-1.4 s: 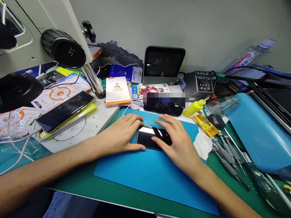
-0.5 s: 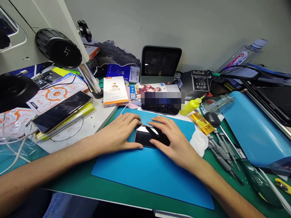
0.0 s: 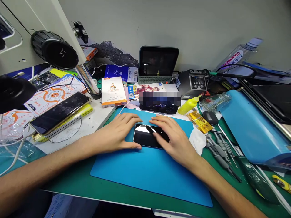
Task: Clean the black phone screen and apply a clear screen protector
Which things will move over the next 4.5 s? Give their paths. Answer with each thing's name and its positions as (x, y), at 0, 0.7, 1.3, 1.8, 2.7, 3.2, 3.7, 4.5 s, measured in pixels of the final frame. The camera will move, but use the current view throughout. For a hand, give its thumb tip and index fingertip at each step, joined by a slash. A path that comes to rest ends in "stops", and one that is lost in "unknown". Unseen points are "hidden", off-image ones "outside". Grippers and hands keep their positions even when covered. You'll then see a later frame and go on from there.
left hand: (142, 148)/(143, 123) (137, 140)/(140, 135) (137, 142)/(144, 136) (135, 144)/(145, 136) (135, 142)/(142, 136) stops
right hand: (155, 133)/(150, 123) (166, 125)/(157, 123) (165, 127)/(156, 124) (165, 128)/(156, 124) (156, 130)/(152, 126) stops

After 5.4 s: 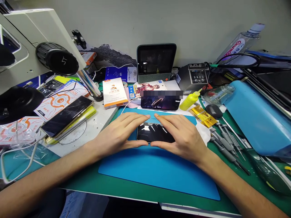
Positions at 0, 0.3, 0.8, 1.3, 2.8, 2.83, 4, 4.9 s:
left hand: (146, 142)/(151, 116) (142, 138)/(150, 114) (143, 137)/(144, 113) (143, 141)/(147, 113) (142, 141)/(147, 117) (142, 141)/(147, 117) (142, 142)/(150, 120) (142, 142)/(148, 122)
right hand: (152, 142)/(154, 115) (156, 141)/(152, 117) (169, 136)/(163, 113) (176, 142)/(173, 119) (173, 143)/(170, 121) stops

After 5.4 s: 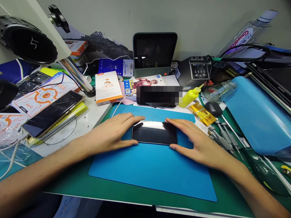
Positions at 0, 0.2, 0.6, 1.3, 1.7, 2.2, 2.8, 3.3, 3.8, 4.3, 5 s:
left hand: (137, 141)/(144, 121) (136, 142)/(143, 121) (131, 121)/(134, 119) (127, 122)/(134, 124) (128, 123)/(134, 123) (139, 141)/(137, 122) (138, 143)/(137, 121) (136, 142)/(136, 124) (138, 142)/(136, 130) (136, 142)/(144, 120) (136, 140)/(147, 116)

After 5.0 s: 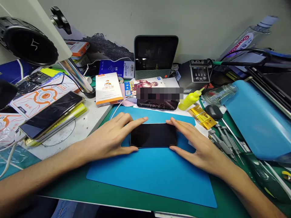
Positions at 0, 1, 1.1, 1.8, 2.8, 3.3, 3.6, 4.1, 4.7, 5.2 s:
clear screen protector: (154, 135) (154, 135) (154, 135) (153, 135) (153, 135) (153, 135) (152, 136) (147, 137) (152, 136) (153, 136)
left hand: (135, 143)/(147, 119) (135, 145)/(148, 119) (135, 144)/(148, 119) (135, 145)/(145, 117) (137, 146)/(141, 128) (137, 147)/(144, 121) (137, 147)/(142, 122) (137, 147)/(139, 125) stops
right hand: (173, 145)/(171, 119) (174, 144)/(174, 117) (174, 144)/(174, 117) (174, 144)/(172, 116) (171, 145)/(171, 115) (170, 145)/(168, 117) (168, 145)/(164, 121) (141, 142)/(144, 123) (146, 176)/(151, 145) (148, 168)/(153, 143)

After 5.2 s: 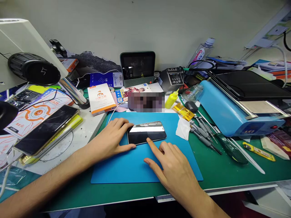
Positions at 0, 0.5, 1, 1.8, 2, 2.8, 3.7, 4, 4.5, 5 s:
right hand: (146, 159)/(147, 138) (139, 134)/(143, 125) (149, 157)/(152, 139) (143, 138)/(149, 123) (149, 148)/(152, 132) (147, 141)/(152, 128) (160, 148)/(157, 134) (161, 144)/(158, 134) (163, 143)/(160, 133) (159, 143)/(159, 131)

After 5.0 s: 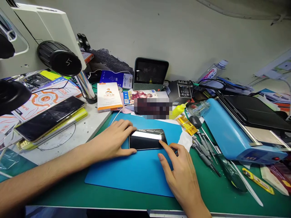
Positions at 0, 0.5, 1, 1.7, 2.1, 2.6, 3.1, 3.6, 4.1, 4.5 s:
left hand: (135, 150)/(137, 131) (135, 149)/(136, 131) (135, 149)/(136, 131) (135, 149)/(136, 131) (135, 149)/(137, 133) (136, 149)/(137, 132) (137, 149)/(138, 131) (136, 151)/(139, 131) (133, 145)/(138, 122) (125, 125)/(135, 119)
right hand: (160, 153)/(161, 140) (160, 153)/(161, 139) (162, 151)/(162, 139) (161, 144)/(162, 131) (163, 148)/(162, 135) (165, 159)/(166, 141) (161, 157)/(163, 137) (157, 150)/(161, 132) (129, 152)/(137, 129) (129, 172)/(125, 157)

